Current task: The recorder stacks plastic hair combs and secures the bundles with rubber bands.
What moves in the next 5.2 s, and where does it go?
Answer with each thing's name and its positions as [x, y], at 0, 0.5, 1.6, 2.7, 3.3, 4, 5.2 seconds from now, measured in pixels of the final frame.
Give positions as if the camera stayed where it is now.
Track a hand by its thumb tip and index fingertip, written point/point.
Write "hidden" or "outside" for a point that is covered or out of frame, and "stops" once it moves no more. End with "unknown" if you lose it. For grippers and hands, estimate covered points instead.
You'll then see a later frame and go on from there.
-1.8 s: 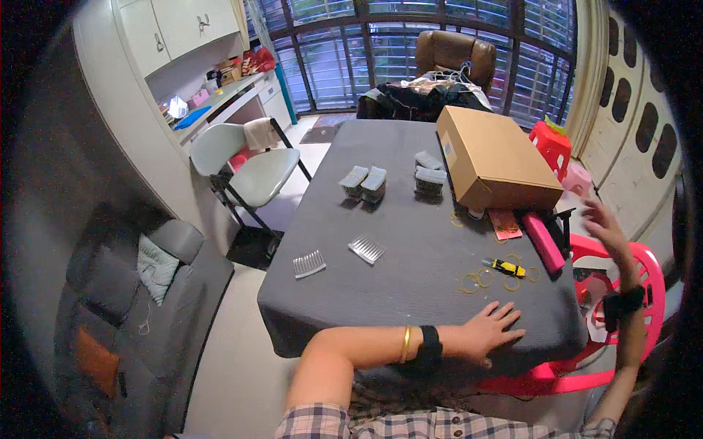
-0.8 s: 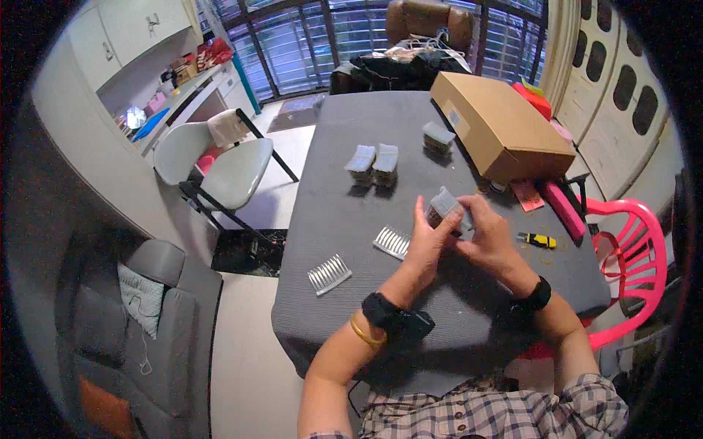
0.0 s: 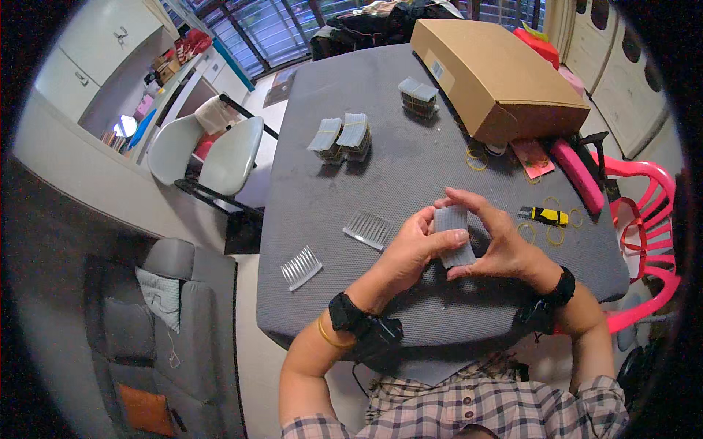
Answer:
bundle of clear plastic hair combs: [454, 236] [441, 223] [466, 241] [474, 249] [477, 211] [450, 225] [454, 228]
yellow rubber band: hidden hidden hidden [496, 208] [487, 186] [459, 203] [458, 207]
left hand: [463, 234]/[460, 210] [442, 207]/[450, 201] [463, 272]/[467, 207] [456, 268]/[475, 227] [467, 244]/[447, 187] [448, 216]/[431, 190] [454, 227]/[436, 191]
right hand: [451, 278]/[449, 192] [456, 260]/[458, 187] [520, 185]/[519, 173] [538, 162]/[515, 123] [503, 170]/[493, 150] [473, 208]/[473, 201] [474, 212]/[477, 206]

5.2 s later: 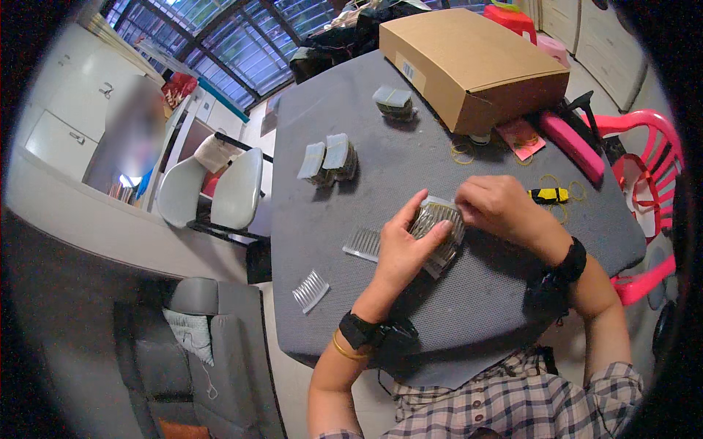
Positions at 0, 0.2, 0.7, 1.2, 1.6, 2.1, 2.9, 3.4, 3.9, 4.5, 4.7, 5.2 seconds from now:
bundle of clear plastic hair combs: [438, 233] [440, 234] [417, 204] [432, 187] stops
yellow and black utility knife: [548, 195] [548, 195] [548, 195] [548, 195] [548, 195] [548, 195] [548, 195] [548, 195] [539, 191] [469, 210] stops
clear plastic hair comb: hidden hidden [478, 214] [486, 210] [493, 206] [440, 236] [435, 229] [439, 223] [438, 225] [435, 230] stops
yellow rubber band: [450, 205] [452, 205] [497, 137] [487, 165] [478, 187] stops
left hand: [448, 227]/[426, 194] [451, 236]/[435, 191] [423, 214]/[395, 175] [418, 205]/[374, 165] [419, 207]/[405, 179] [439, 224]/[448, 222] [433, 215]/[441, 213] [442, 223]/[440, 213] [437, 218]/[442, 213] [432, 215]/[440, 225] stops
right hand: [467, 207]/[468, 201] [465, 197]/[469, 192] [494, 131]/[489, 140] [476, 209]/[471, 175] [488, 180]/[486, 174] [462, 213]/[462, 218] [451, 226]/[456, 234] [454, 211]/[460, 225] [541, 203]/[547, 187] [470, 209]/[478, 210] [465, 214]/[475, 212] [464, 220]/[473, 213]

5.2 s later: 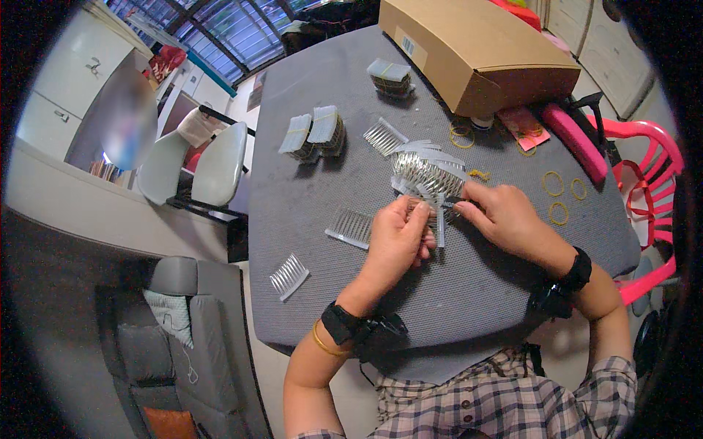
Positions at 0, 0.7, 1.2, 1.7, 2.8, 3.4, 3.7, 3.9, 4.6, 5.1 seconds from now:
left hand: [428, 203]/[432, 214] [423, 203]/[428, 214] [424, 203]/[427, 214] [418, 198]/[427, 206] [415, 196]/[424, 204] [419, 199]/[427, 206] stops

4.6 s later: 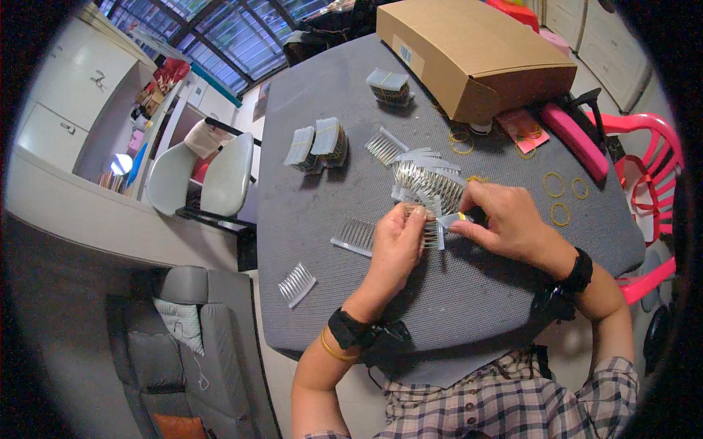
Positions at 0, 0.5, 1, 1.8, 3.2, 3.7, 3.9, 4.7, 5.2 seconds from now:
yellow and black utility knife: [468, 217] [467, 217] [485, 182] [524, 161] stops
clear plastic hair comb: [433, 224] [432, 223] [423, 214] [421, 207] [371, 206] [343, 208] [335, 218] stops
clear plastic hair comb: hidden hidden hidden hidden [467, 151] [440, 183] [436, 216] [438, 235] [436, 191]
left hand: [423, 207]/[431, 213] [421, 207]/[430, 213] [419, 201]/[429, 205] [415, 198]/[421, 200] [382, 180]/[387, 171] [353, 180]/[331, 168] [426, 184]/[433, 186] [433, 217]/[430, 229] [432, 192]/[427, 190]
right hand: [457, 226]/[472, 207] [456, 226]/[471, 205] [470, 190]/[485, 173] [457, 223]/[465, 215] [458, 174]/[464, 115] [454, 187]/[446, 163] [455, 201]/[453, 190] [459, 215]/[459, 213] [444, 216]/[448, 227]

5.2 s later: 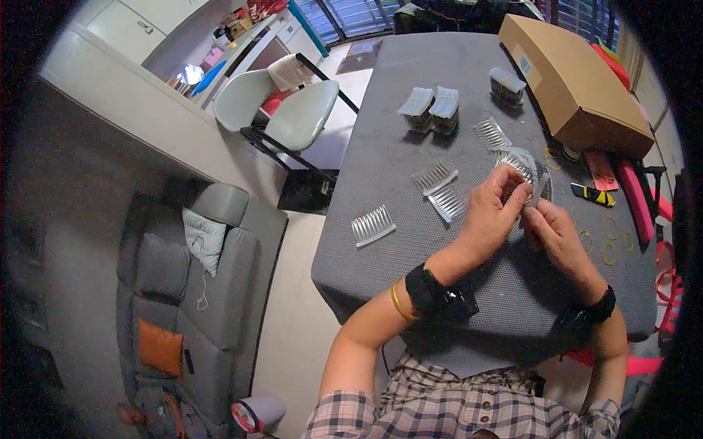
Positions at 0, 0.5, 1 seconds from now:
clear plastic hair comb: [528, 189] [484, 179] hidden
left hand: [528, 187]/[522, 185] [495, 166]/[492, 168] [483, 171]/[474, 142]
right hand: [527, 213]/[525, 225] [518, 218]/[518, 216] [526, 211]/[523, 174]

